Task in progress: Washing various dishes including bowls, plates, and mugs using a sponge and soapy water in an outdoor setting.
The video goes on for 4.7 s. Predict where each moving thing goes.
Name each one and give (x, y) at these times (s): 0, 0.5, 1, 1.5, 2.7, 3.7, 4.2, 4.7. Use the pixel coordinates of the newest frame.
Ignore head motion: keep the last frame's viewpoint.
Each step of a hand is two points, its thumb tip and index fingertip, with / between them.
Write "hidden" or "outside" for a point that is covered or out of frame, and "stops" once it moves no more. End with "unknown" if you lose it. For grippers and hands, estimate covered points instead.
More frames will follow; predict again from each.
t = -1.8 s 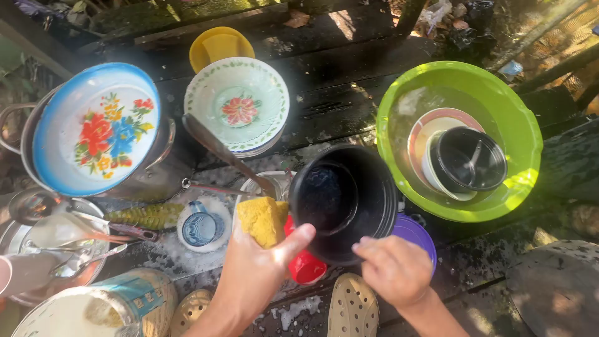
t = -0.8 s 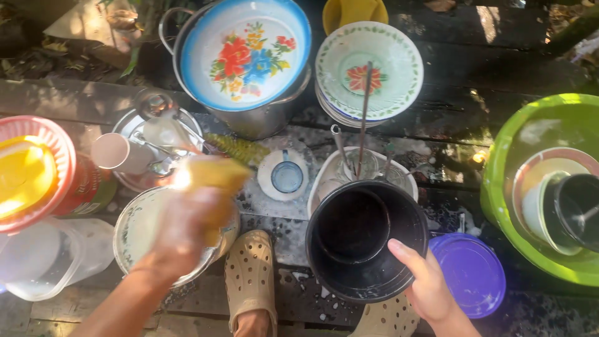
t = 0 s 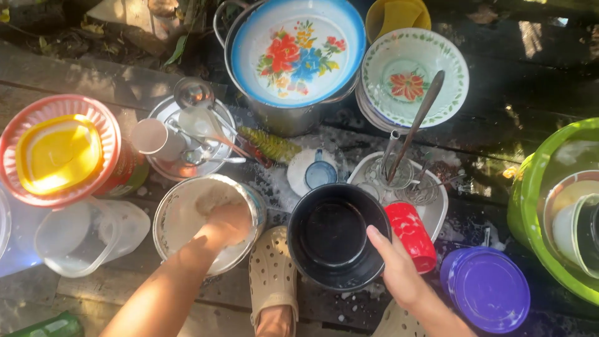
yellow sponge: (312, 208) (331, 221) (371, 249) hidden (410, 242) (374, 211) (375, 226) (430, 263)
round black plastic container: (339, 237) (346, 226) (377, 253) (369, 258) (365, 247) (389, 250) (397, 264) (381, 260)
left hand: (243, 223)/(241, 220) (326, 248)/(332, 200) (362, 265)/(362, 249) (350, 259)/(351, 245) (410, 232)/(401, 222) (376, 266)/(368, 256) (371, 266)/(365, 248) (445, 263)/(414, 247)
right hand: (373, 234)/(363, 218) (386, 225)/(377, 197) (422, 248)/(415, 221) (421, 252)/(409, 225) (430, 260)/(401, 240) (445, 241)/(426, 222) (468, 252)/(426, 226) (451, 257)/(406, 251)

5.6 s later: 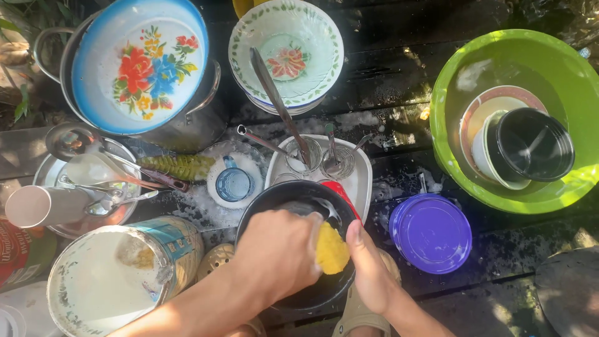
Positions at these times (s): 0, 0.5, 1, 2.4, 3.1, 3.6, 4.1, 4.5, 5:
yellow sponge: (329, 248) (328, 296) (310, 217) (327, 252) (327, 241) (338, 236) (338, 241) (356, 254) (358, 258)
round black plastic container: (298, 245) (290, 210) (297, 232) (406, 175) (431, 115) (412, 101) (388, 122) stops
round black plastic container: (532, 145) (532, 145) (532, 145) (532, 145) (532, 145) (532, 145) (532, 145) (532, 145) (571, 143)
left hand: (314, 259)/(309, 231) (326, 308)/(344, 251) (297, 250)/(283, 202) (332, 260)/(327, 224) (347, 242)/(329, 214) (351, 255)/(335, 209) (350, 260)/(338, 214) (362, 274)/(359, 228) (360, 282)/(362, 234)
right hand: (353, 222)/(327, 210) (343, 223)/(312, 230) (315, 251)/(313, 211) (441, 187)/(462, 144) (433, 140)/(477, 104) (430, 125)/(432, 120) (490, 160)/(508, 142) (536, 177)/(543, 184) (558, 178)/(589, 174)

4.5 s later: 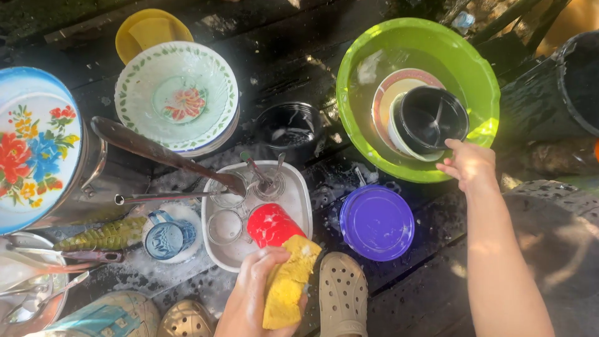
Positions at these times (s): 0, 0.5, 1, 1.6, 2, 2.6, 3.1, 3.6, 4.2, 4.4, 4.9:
yellow sponge: (289, 282) (297, 282) (292, 284) (293, 285) (253, 279) (58, 303) outside outside outside outside (276, 244)
round black plastic container: (431, 119) (457, 110) (455, 97) (450, 102) (367, 158) (259, 222) (171, 319) (165, 326) (193, 294) (193, 273) (260, 222)
left hand: (303, 298)/(284, 255) (306, 305)/(293, 257) (297, 313)/(290, 260) (296, 322)/(290, 261) (260, 297)/(244, 266) (90, 302)/(49, 295) outside outside/(138, 331) outside outside (267, 253)/(273, 232)
right hand: (448, 143)/(456, 147) (458, 143)/(480, 133) (469, 142)/(477, 137) (448, 137)/(476, 120) (390, 178)/(378, 164) (286, 237)/(276, 213) (194, 308)/(182, 262) (186, 313)/(181, 265) (221, 280)/(219, 256) (232, 275)/(224, 214) (307, 240)/(311, 173)

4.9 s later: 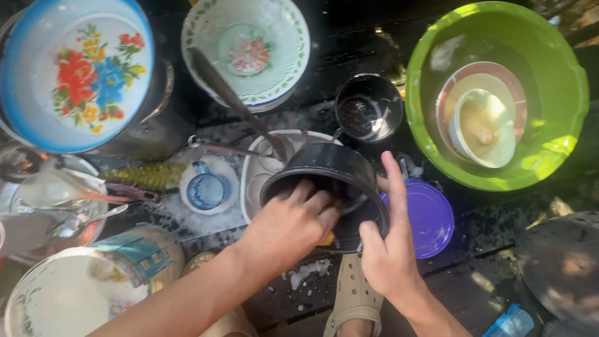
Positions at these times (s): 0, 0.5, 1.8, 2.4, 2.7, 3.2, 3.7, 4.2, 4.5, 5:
yellow sponge: (329, 223) (368, 204) (345, 230) (334, 223) (330, 228) (346, 242) (387, 148) (359, 144) (394, 168) (348, 142)
round black plastic container: (325, 198) (344, 187) (356, 216) (341, 216) (358, 213) (356, 212) (375, 179) (379, 183) (352, 163) (384, 186)
left hand: (320, 230)/(328, 210) (364, 227)/(381, 191) (353, 268)/(350, 257) (359, 264)/(352, 247) (361, 276)/(352, 264) (347, 273)/(351, 264) (370, 153)/(398, 121) (381, 147)/(364, 130) (423, 227)/(414, 200) (362, 145)/(342, 121)
right hand: (368, 226)/(387, 158) (371, 231)/(397, 156) (392, 225)/(373, 197) (377, 232)/(380, 198) (400, 219)/(379, 204) (408, 263)/(422, 184) (395, 199)/(396, 189) (410, 210)/(400, 200) (422, 221)/(410, 188) (451, 193)/(421, 172)

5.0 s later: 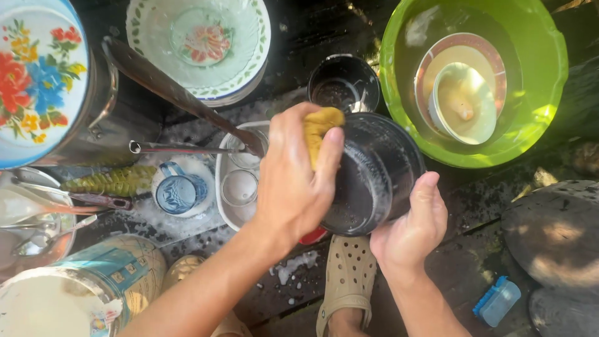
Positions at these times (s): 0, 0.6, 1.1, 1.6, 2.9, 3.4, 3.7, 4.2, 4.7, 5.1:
yellow sponge: (321, 130) (294, 180) (303, 164) (322, 192) (316, 198) (294, 156) (302, 187) (358, 195) (341, 181) (327, 170)
round black plastic container: (367, 173) (337, 182) (341, 171) (302, 192) (296, 208) (298, 231) (327, 196) (312, 186) (330, 204) (320, 216)
left hand: (336, 133)/(314, 108) (282, 172)/(301, 196) (314, 190)/(301, 130) (323, 223)/(320, 188) (319, 235)/(326, 225) (315, 194)/(317, 173) (286, 206)/(291, 182) (351, 222)/(352, 182) (316, 243)/(304, 230) (313, 246)/(306, 235)
right hand: (436, 175)/(404, 155) (327, 216)/(328, 208) (332, 233)/(327, 223) (335, 221)/(350, 174) (336, 213)/(331, 171) (334, 224)/(328, 188) (359, 206)/(364, 172) (361, 232)/(358, 181) (371, 202)/(344, 194) (358, 226)/(359, 188)

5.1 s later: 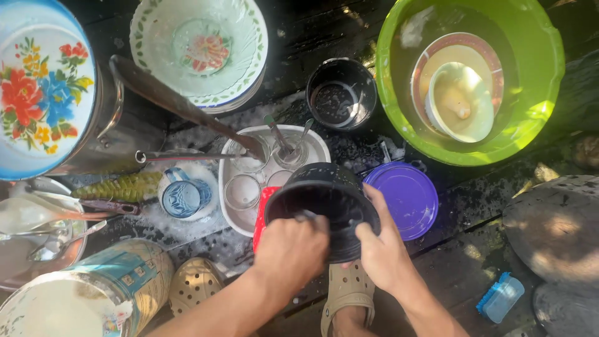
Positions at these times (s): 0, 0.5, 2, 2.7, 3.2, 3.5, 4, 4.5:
yellow sponge: (328, 168) (311, 155) (318, 210) (295, 142) (318, 192) (327, 251) (344, 262) (308, 214)
round black plastic container: (322, 213) (301, 205) (290, 207) (289, 228) (285, 198) (302, 200) (311, 200) (300, 196)
left hand: (315, 243)/(308, 233) (325, 205)/(327, 188) (301, 231)/(309, 226) (300, 189)/(308, 167) (325, 191)/(308, 166) (306, 279)/(309, 242) (330, 251)/(330, 226) (328, 231)/(295, 211)
right hand: (359, 223)/(360, 186) (346, 215)/(332, 199) (339, 171)/(321, 157) (340, 187)/(316, 190) (341, 191)/(323, 171) (360, 177)/(343, 151) (374, 194)/(348, 197) (340, 191)/(327, 190)

